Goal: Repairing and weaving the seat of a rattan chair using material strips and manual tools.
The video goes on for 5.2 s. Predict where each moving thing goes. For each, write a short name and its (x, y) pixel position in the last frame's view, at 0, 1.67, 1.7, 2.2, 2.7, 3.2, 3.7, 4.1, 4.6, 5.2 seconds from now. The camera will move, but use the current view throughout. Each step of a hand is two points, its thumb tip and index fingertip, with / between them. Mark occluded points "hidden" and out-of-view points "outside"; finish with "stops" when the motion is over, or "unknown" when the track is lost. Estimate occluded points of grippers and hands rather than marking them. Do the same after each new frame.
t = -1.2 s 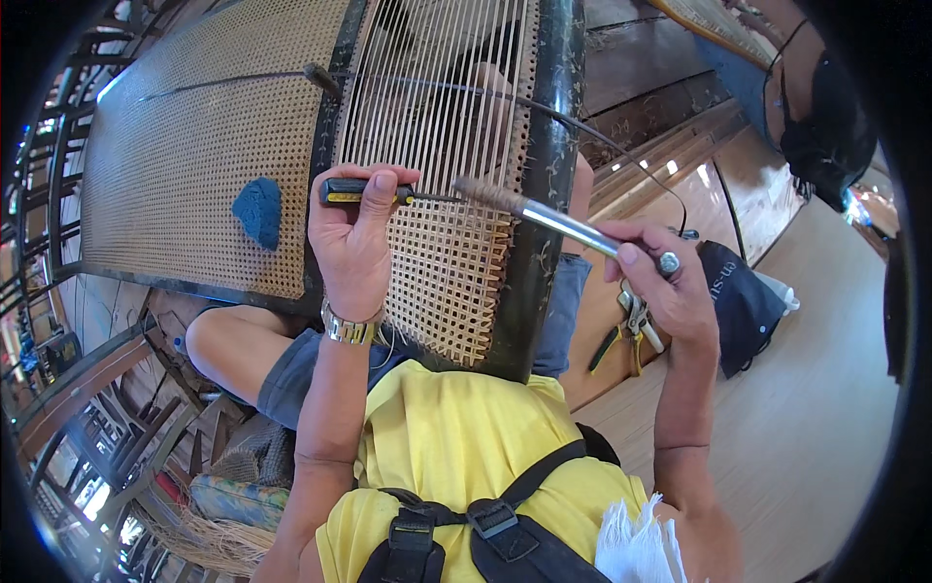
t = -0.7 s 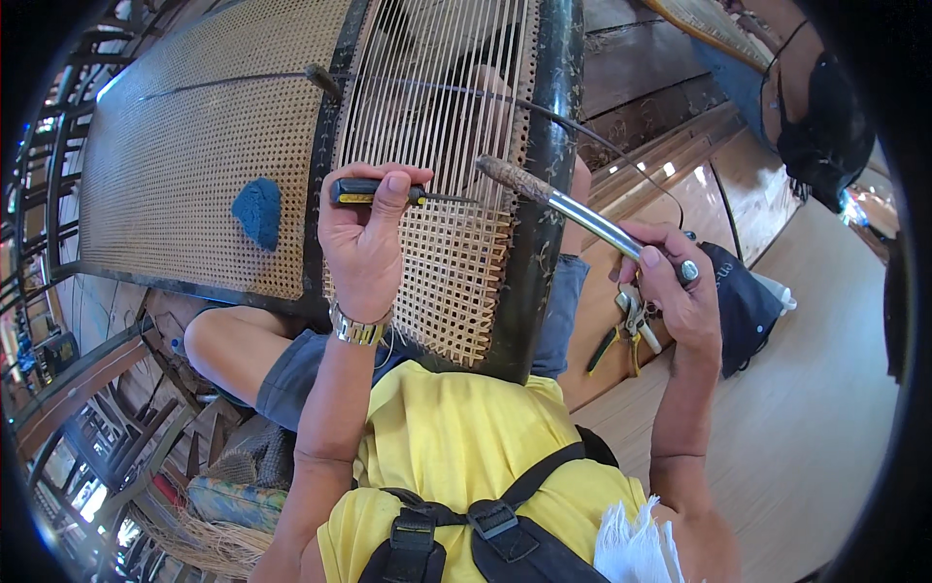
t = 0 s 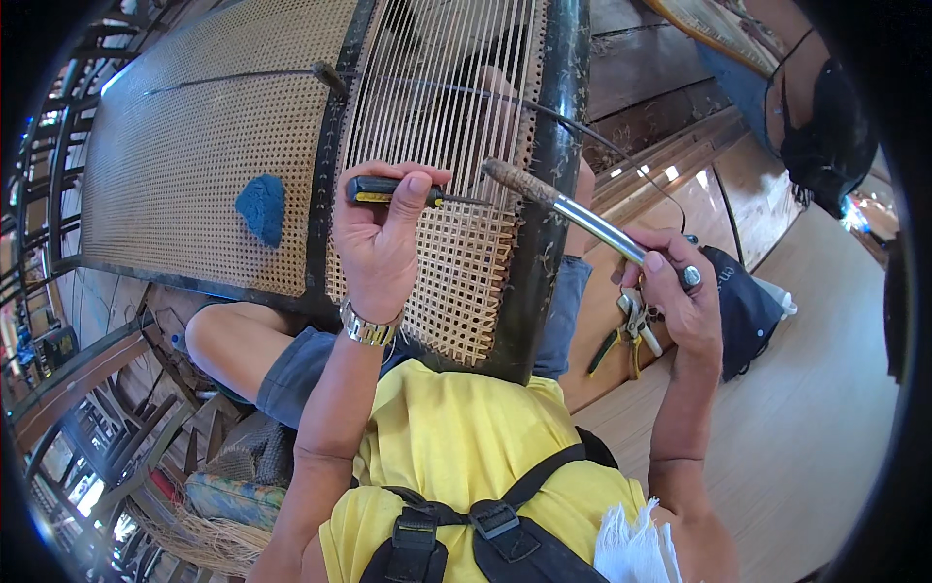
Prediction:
black and yellow screwdriver: (408, 194) (380, 190) (378, 191) (380, 193) (617, 314) (583, 354) (601, 343) hidden hidden hidden
metal bar with rusty tip: (588, 220) (566, 215) (568, 211) (585, 224) (638, 312) (593, 326) (613, 328) hidden hidden hidden
blue sponge: (261, 207) (261, 207) (261, 207) (261, 207) (261, 207) (261, 207) (261, 207) (261, 207) (275, 222) (363, 209)
left hand: (420, 180)/(400, 169) (389, 171)/(379, 167) (389, 171)/(379, 167) (374, 175)/(377, 171) (641, 305)/(639, 289) (577, 400)/(585, 364) (415, 519)/(438, 500) (196, 233)/(209, 228) (205, 194)/(206, 192) (214, 200)/(212, 195)
right hand: (650, 257)/(629, 241) (633, 239)/(610, 222) (638, 236)/(615, 218) (655, 253)/(634, 233) (637, 365)/(632, 329) (574, 369)/(580, 358) (586, 354)/(597, 355) (419, 236)/(422, 194) (295, 233)/(261, 213) (391, 214)/(360, 200)

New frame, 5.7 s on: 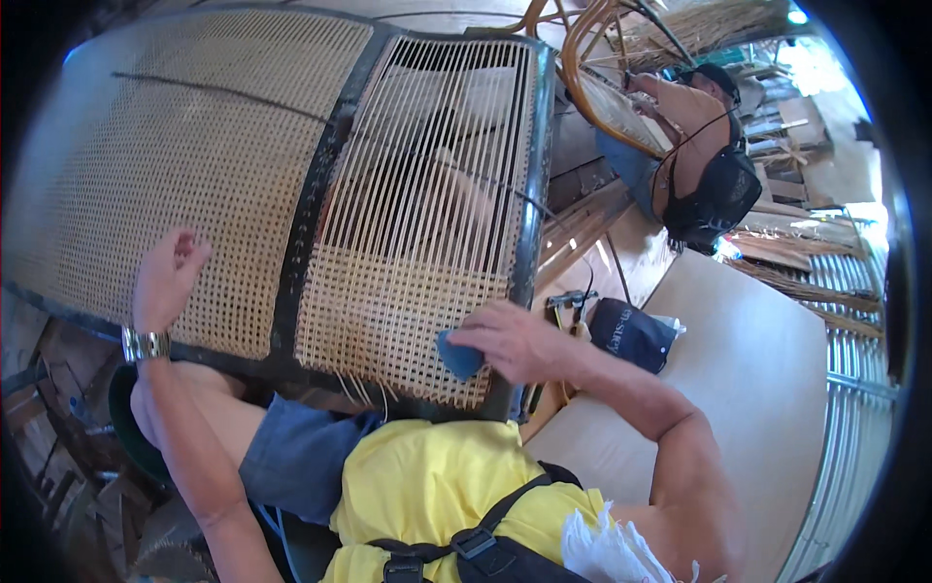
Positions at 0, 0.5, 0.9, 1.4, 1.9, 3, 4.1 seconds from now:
blue sponge: (459, 354) (512, 60) (439, 181) (538, 73) (409, 141) (372, 127) (313, 275)
left hand: (203, 247)/(190, 232) (208, 274)/(192, 258) (210, 273)/(196, 252) (220, 282)/(207, 260) (211, 282)/(198, 261) (228, 287)/(213, 265) (297, 130)/(292, 101)
right hand: (491, 350)/(453, 336) (533, 61)/(518, 46) (458, 193)/(449, 194) (560, 78)/(551, 62) (428, 144)/(417, 153) (390, 139)/(382, 136) (533, 248)/(552, 215)

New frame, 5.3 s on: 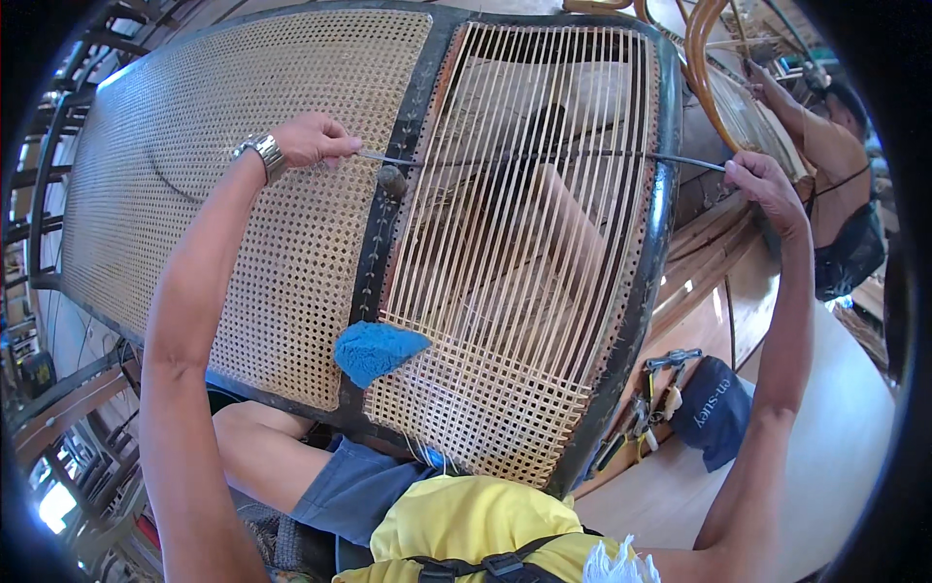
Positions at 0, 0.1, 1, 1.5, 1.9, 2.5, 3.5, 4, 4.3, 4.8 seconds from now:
blue sponge: (374, 351) (374, 351) (374, 351) (374, 351) (379, 358) (279, 348) (271, 346) stops
long thin metal weaving rod: (422, 165) (423, 146) (380, 116) stops
left hand: (358, 143)/(339, 157) (349, 132)/(331, 138) (199, 188)/(172, 149) (372, 418)/(337, 396) (380, 356)/(334, 329) (345, 339)/(337, 331) (549, 376)/(553, 369) (569, 376)/(574, 367) (567, 377)/(573, 368) (395, 427)/(370, 409)
right hand: (726, 168)/(734, 184) (724, 159)/(734, 178) (758, 200)/(765, 181) (592, 423)/(606, 397) (592, 424)/(596, 399) (605, 374)/(624, 349) (601, 375)/(612, 358) (606, 372)/(612, 358) (599, 378)/(602, 368) (612, 365)/(635, 335)

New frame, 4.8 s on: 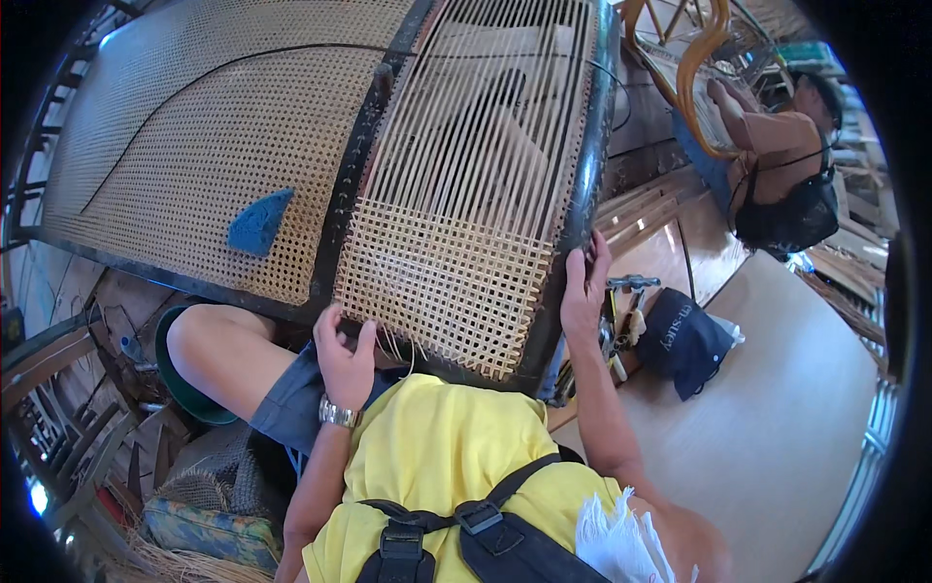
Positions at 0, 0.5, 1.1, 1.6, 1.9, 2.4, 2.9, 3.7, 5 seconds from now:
blue sponge: (258, 223) (258, 223) (258, 223) (258, 223) (258, 223) (310, 162) (486, 116) (245, 136) (245, 136)
bundle of rattan strips: (182, 564) (182, 564) (182, 564) (182, 564) (182, 564) (182, 564) (182, 564) (182, 564) (224, 579)
left hand: (367, 325)/(343, 308) (404, 322)/(423, 329) (457, 275)/(455, 290) (211, 448)/(214, 442) (218, 368)/(215, 372) (316, 182)/(289, 143) (464, 131)/(474, 108) (241, 422)/(180, 426) (260, 567)/(253, 559)
right hand: (576, 256)/(595, 232) (595, 214)/(614, 186) (620, 149)/(628, 135) (628, 143)/(640, 139) (629, 147)/(639, 141) (604, 174)/(620, 166) (595, 173)/(613, 164) (577, 135)/(607, 113) (254, 573)/outside

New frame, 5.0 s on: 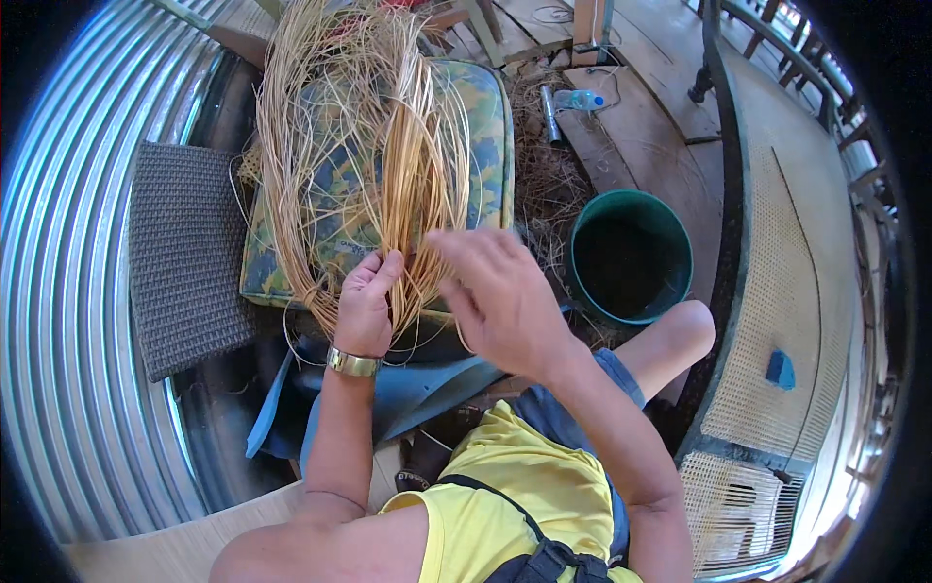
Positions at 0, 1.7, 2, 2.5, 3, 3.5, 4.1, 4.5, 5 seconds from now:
bundle of rattan strips: (371, 168) (370, 169) (372, 169) (379, 171) (387, 158) (389, 161) (391, 169) (406, 155) (406, 155)
single rattan strip: hidden hidden hidden (460, 242) (456, 247) (442, 256) (685, 424) (545, 425) (674, 451)
left hand: (393, 252)/(405, 242) (390, 260)/(401, 250) (395, 263)/(405, 256) (393, 255)/(401, 249) (417, 250)/(406, 232) (410, 247)/(403, 234) (409, 237)/(393, 230) (497, 254)/(469, 225) (671, 442)/(659, 443)
right hand: (452, 292)/(433, 248) (428, 209)/(433, 200) (426, 207)/(432, 205) (462, 237)/(452, 226) (455, 241)/(448, 234) (442, 251)/(438, 247) (788, 428)/(786, 421) (784, 540)/(789, 533) (757, 557)/(757, 556)

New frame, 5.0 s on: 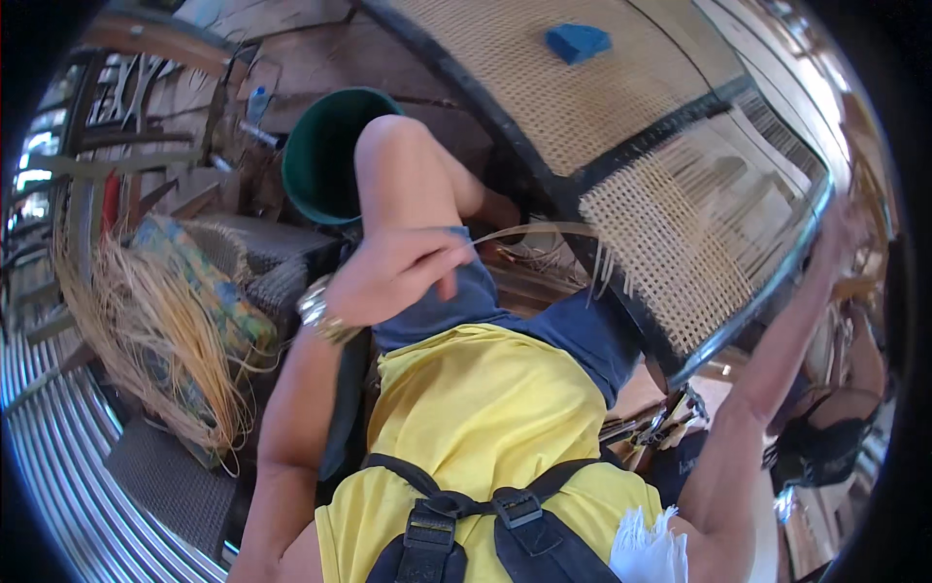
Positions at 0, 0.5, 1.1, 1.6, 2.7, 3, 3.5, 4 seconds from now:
single rattan strip: (539, 229) (568, 238) (643, 335) (560, 244) (532, 183) (583, 193) (573, 340) (561, 343)
left hand: (458, 253)/(461, 262) (464, 193)/(462, 196) (624, 320)/(623, 328) (521, 161)/(521, 164) (446, 74)/(460, 73) (540, 98)/(551, 102) (595, 274)/(592, 272) (563, 273)/(567, 273)
right hand: (799, 199)/(798, 197) (719, 328)/(711, 321) (671, 339)/(659, 349) (598, 314)/(586, 316) (744, 429)/(742, 426) (621, 439)/(631, 444) (614, 431)/(634, 436) (613, 428)/(641, 431)

